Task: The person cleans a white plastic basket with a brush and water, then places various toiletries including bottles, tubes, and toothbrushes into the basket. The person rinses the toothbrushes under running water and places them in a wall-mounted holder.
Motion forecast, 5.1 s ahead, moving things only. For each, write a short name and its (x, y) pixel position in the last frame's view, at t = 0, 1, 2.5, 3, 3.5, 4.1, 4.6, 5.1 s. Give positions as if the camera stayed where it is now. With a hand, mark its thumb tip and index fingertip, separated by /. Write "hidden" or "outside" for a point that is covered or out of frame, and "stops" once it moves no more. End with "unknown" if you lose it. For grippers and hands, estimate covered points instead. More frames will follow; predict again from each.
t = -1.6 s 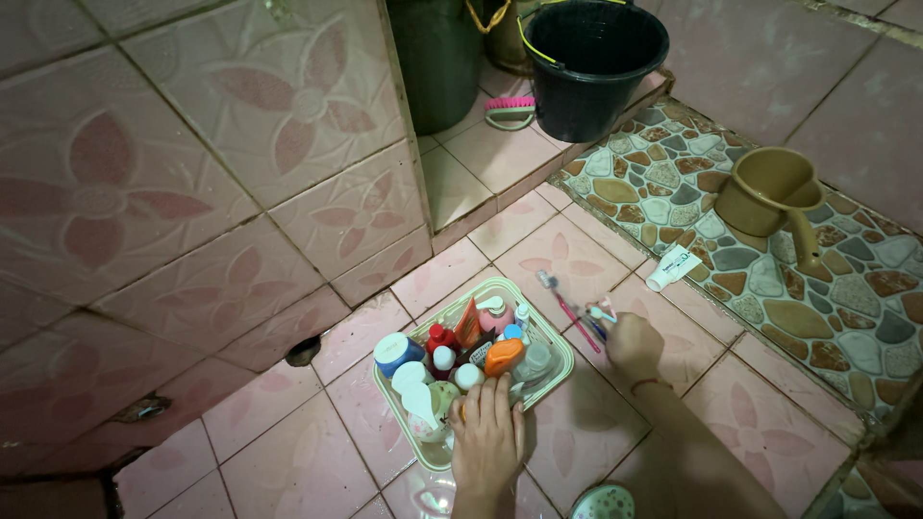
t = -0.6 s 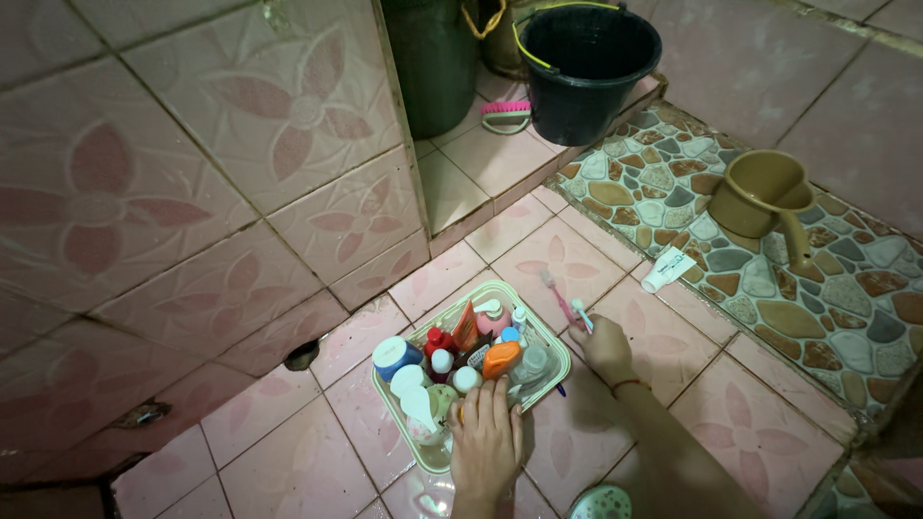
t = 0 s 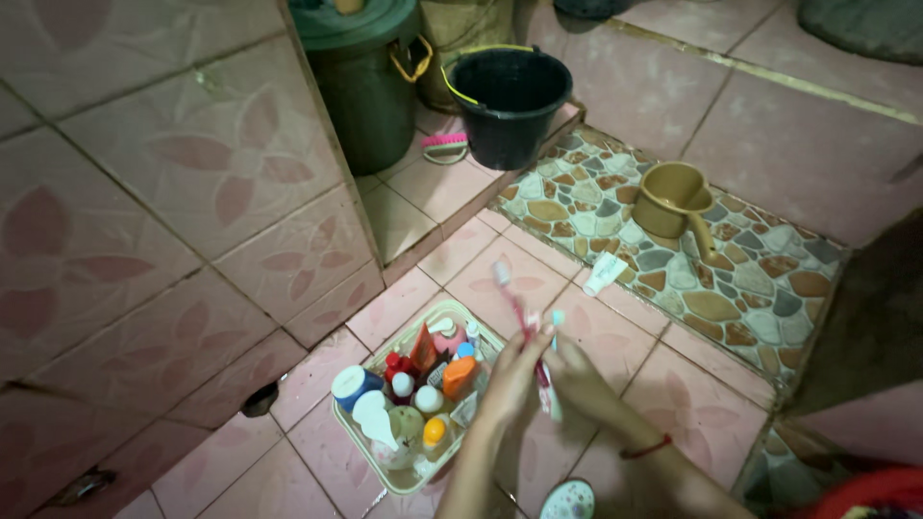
bunch of toothbrushes: (539, 346) (329, 271) (329, 280) (334, 280) (346, 278) (351, 279) (290, 290) outside
white toothpaste tube: (604, 272) (614, 272) (486, 334) (481, 347) hidden hidden hidden hidden
left hand: (548, 329)/(552, 327) (337, 270)/(348, 274) (346, 282)/(355, 282) (354, 282)/(362, 284) (358, 275)/(364, 275) (359, 276)/(372, 293) (292, 276)/(305, 297) outside
right hand: (540, 347)/(530, 349) (582, 312)/(590, 291) (488, 340)/(498, 329) (491, 344)/(498, 343) (602, 248)/(619, 239) (565, 245)/(568, 229) unknown

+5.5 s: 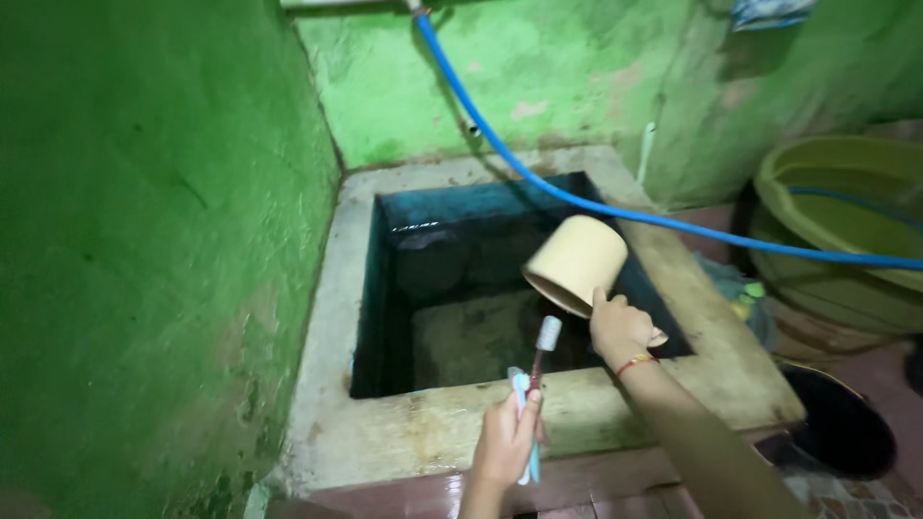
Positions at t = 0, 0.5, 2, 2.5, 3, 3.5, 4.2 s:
bunch of toothbrushes: (529, 396) (551, 388) outside outside outside (636, 518) outside
beige water dipper: (577, 267) (591, 283) (799, 492) (846, 486) (867, 489) (839, 518) (747, 415)
left hand: (534, 395)/(539, 416) (554, 387)/(561, 401) outside outside outside outside outside
right hand: (605, 320)/(605, 308) (613, 297)/(617, 312) outside outside/(750, 518) outside outside (694, 437)/(672, 433)

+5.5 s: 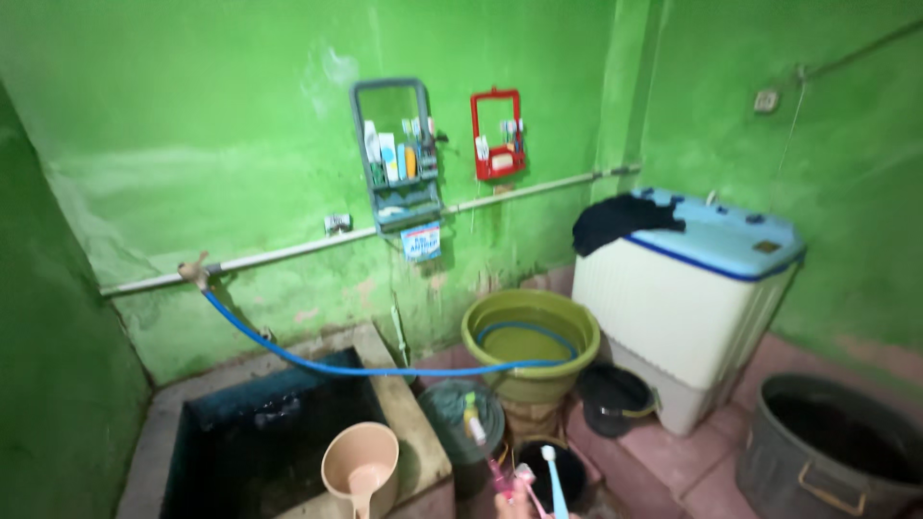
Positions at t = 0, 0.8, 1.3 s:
bunch of toothbrushes: (531, 487) (573, 359) (533, 320)
left hand: (521, 449)/(532, 452) (512, 381)/(505, 376) (514, 335)/(501, 339)
right hand: (546, 480)/(543, 481) (567, 372)/(569, 376) (541, 336)/(546, 334)

